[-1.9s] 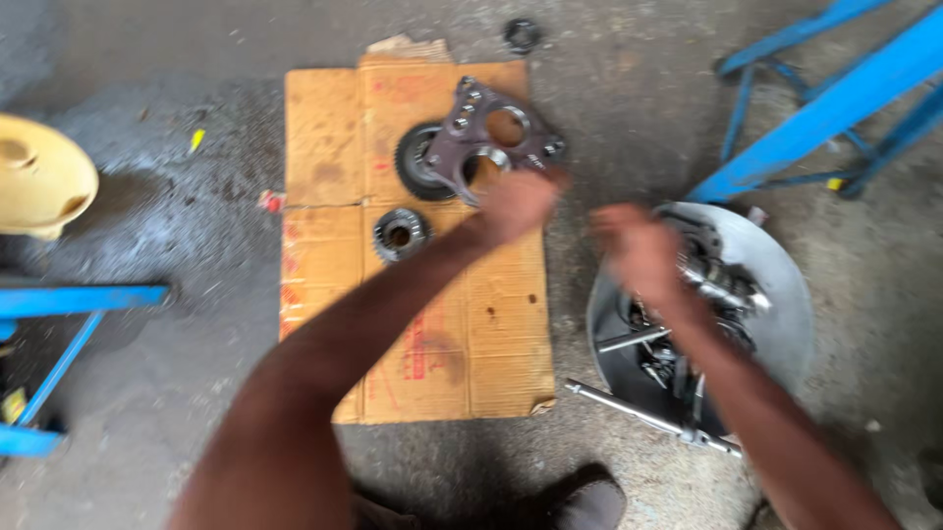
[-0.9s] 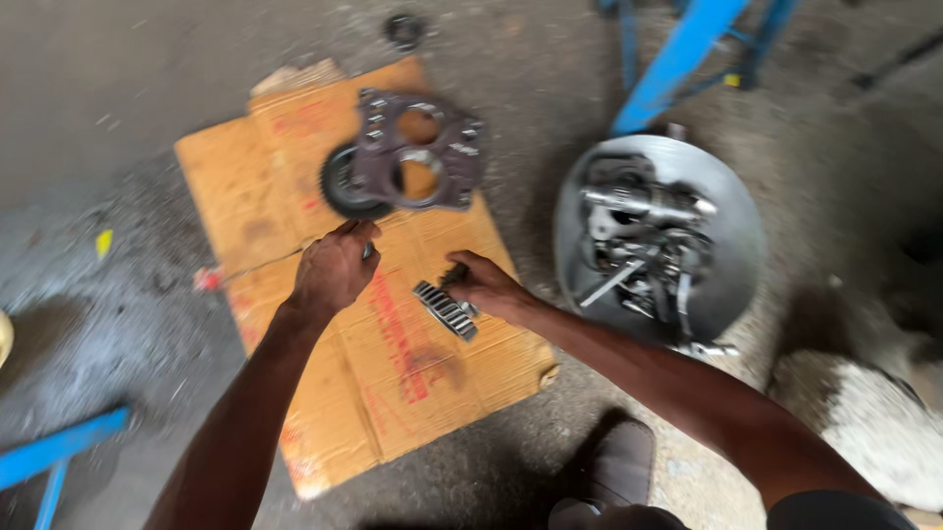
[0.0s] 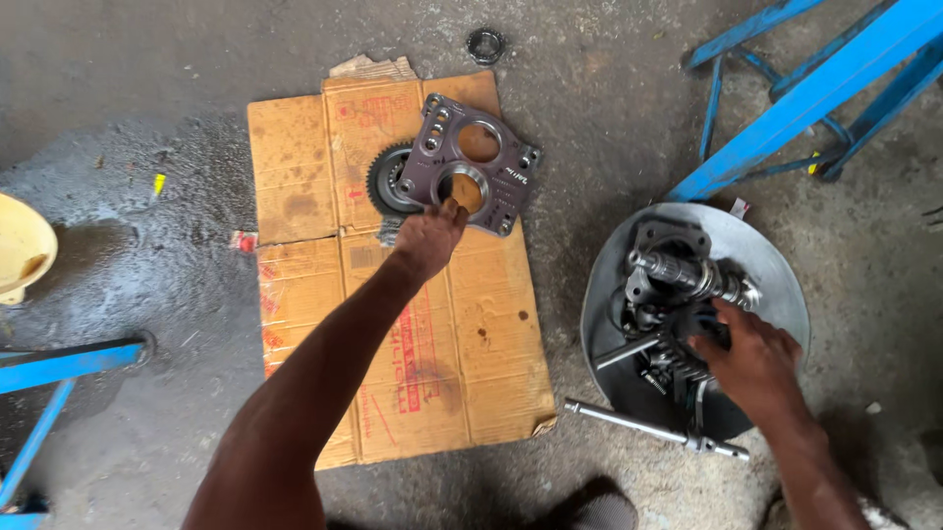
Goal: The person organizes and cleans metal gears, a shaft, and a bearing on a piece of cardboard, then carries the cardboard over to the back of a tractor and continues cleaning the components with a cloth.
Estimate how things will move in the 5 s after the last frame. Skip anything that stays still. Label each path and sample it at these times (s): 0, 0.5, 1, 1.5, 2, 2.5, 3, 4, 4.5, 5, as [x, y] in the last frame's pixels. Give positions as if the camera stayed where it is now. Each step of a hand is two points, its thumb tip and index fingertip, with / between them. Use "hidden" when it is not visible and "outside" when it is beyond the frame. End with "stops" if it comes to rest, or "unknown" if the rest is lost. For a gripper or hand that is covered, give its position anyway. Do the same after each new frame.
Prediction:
maroon bearing plate with two bores: [471, 165] [461, 188] [480, 264] [570, 285] [676, 305] [662, 299] [713, 280] [534, 341] stops
large black gear: [396, 180] [396, 180] [396, 180] [396, 180] [396, 180] [396, 180] [396, 180] [426, 407] [417, 479] [495, 452]
dirty grey rag: [392, 230] [407, 214] [404, 231] [545, 322] [583, 318] [608, 316] [465, 212] [428, 461] [424, 497] [419, 457]
left hand: [445, 233]/[451, 216] [459, 244]/[456, 238] [473, 280]/[467, 249] [591, 275]/[560, 263] [689, 348]/[680, 314] [673, 347]/[680, 328] [523, 201]/[526, 189] [464, 449]/[468, 394] [481, 473]/[476, 382] [470, 412]/[470, 374]
right hand: [694, 343]/[718, 300] [555, 325]/[552, 305] [510, 250]/[507, 253] [592, 202]/[593, 173] [739, 317]/[761, 292] [732, 334]/[738, 316] [782, 329]/[780, 332] [500, 431]/[496, 439] [492, 425]/[487, 413] [554, 421]/[547, 406]

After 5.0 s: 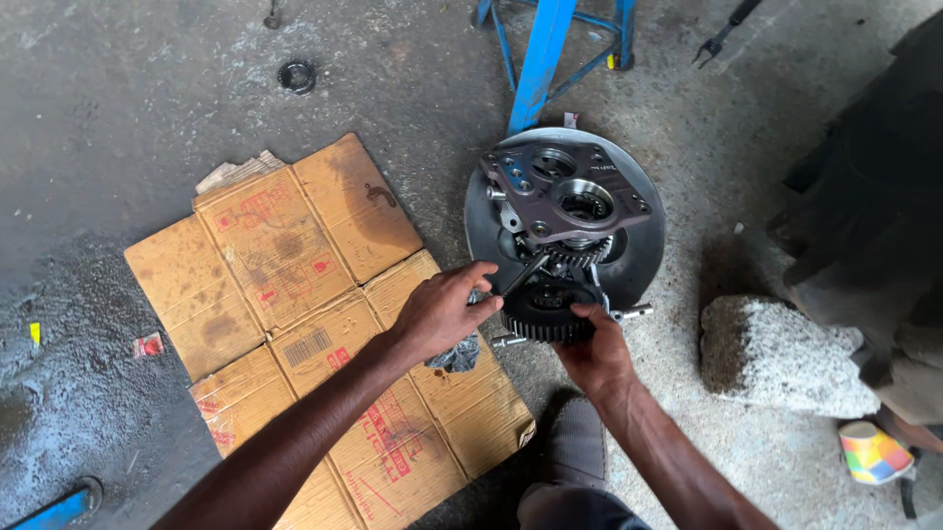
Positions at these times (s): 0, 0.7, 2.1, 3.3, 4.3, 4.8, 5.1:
large black gear: [551, 308] [520, 271] [518, 222] stops
stained flattened cardboard sheet: [324, 339] [324, 339] [324, 339] [472, 489] [482, 188] outside outside
dirty grey rag: [455, 353] [474, 314] [534, 202] [428, 496] [350, 291] outside outside
left hand: [500, 302]/[493, 268] [483, 263]/[485, 256] [565, 145]/[567, 128] [406, 452]/[375, 443] [340, 222]/[350, 227] outside outside
right hand: [577, 306]/[567, 295] [548, 276]/[538, 271] [529, 275]/[523, 270] [485, 447]/[492, 436] [741, 217]/[798, 56] outside outside

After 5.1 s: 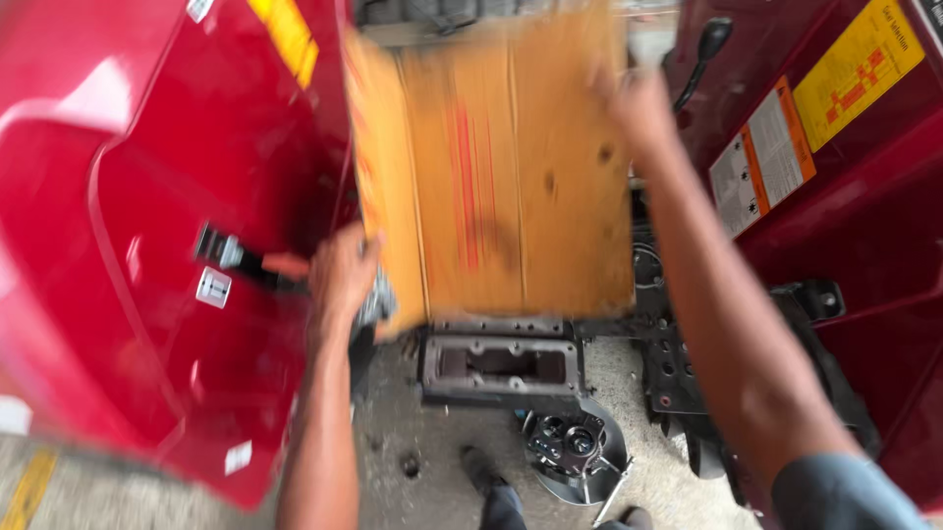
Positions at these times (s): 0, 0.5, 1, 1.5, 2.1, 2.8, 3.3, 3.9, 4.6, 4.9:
stained flattened cardboard sheet: [494, 177] [475, 222] [464, 241] [482, 287] stops
dirty grey rag: [377, 302] [386, 336] [377, 356] [521, 378] [500, 430] [587, 322] [549, 343] [593, 334] [593, 362] [523, 289]
left hand: [381, 236]/[375, 229] [401, 285]/[394, 285] [383, 298]/[383, 290] [483, 368]/[530, 338] [478, 342]/[532, 317] [586, 420]/[602, 388] [527, 351]/[551, 328] [541, 377]/[579, 368] [585, 384]/[568, 352] [520, 313]/[518, 293]
right hand: [597, 71]/[600, 77] [560, 270]/[581, 235] [556, 279]/[572, 258] [540, 363]/[536, 324] [492, 379]/[492, 334] [582, 312]/[577, 315] [559, 324]/[553, 288] [599, 310]/[596, 279] [627, 319]/[568, 287] [659, 344]/[574, 311]

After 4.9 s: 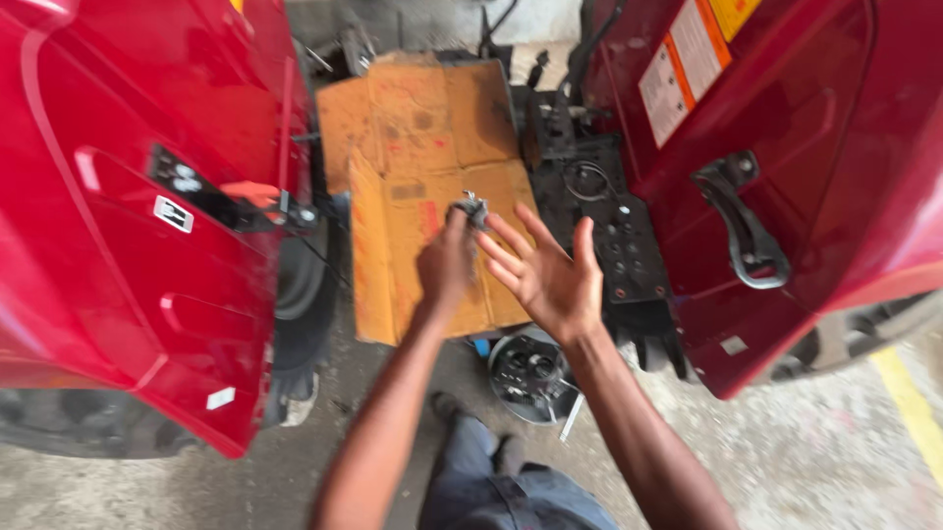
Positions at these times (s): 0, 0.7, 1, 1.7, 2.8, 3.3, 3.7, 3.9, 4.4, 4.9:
dirty grey rag: [470, 211] [528, 282] [505, 233] [482, 268] [477, 246] [523, 240] [503, 269] [511, 265] [501, 274] [588, 239]
left hand: [471, 233]/[466, 216] [509, 272]/[515, 247] [490, 241]/[494, 216] [508, 292]/[505, 263] [438, 170]/[475, 151] [471, 183]/[534, 185] [481, 192]/[521, 188] [478, 193]/[510, 202] [474, 186]/[517, 200] [458, 181]/[515, 179]
right hand: [595, 216]/[518, 207] [485, 300]/[491, 270] [489, 287]/[491, 242] [485, 265]/[486, 252] [490, 263]/[493, 243] [531, 230]/[535, 220] [504, 254]/[509, 270] [510, 283]/[513, 265] [520, 287]/[502, 257] [578, 255]/[570, 248]

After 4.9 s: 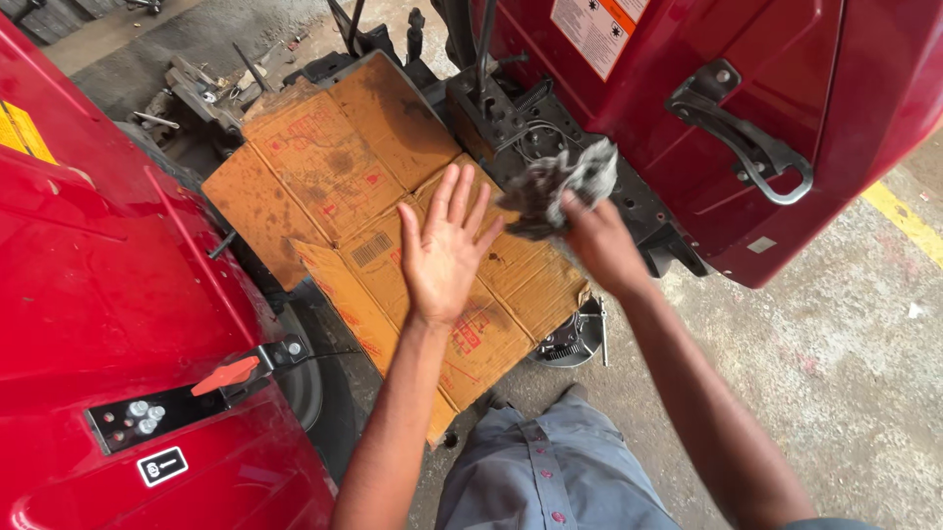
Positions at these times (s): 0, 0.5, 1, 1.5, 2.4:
dirty grey rag: [563, 188] [576, 206] [534, 230] [504, 274] [504, 274]
left hand: [397, 205]/[454, 163] [414, 231]/[478, 183] [406, 229]/[461, 179] [423, 252]/[455, 181] [480, 252]/[492, 196]
right hand: [557, 208]/[542, 202] [579, 207]/[565, 201] [529, 243]/[531, 224] [510, 249]/[509, 236] [563, 209]/[545, 226]

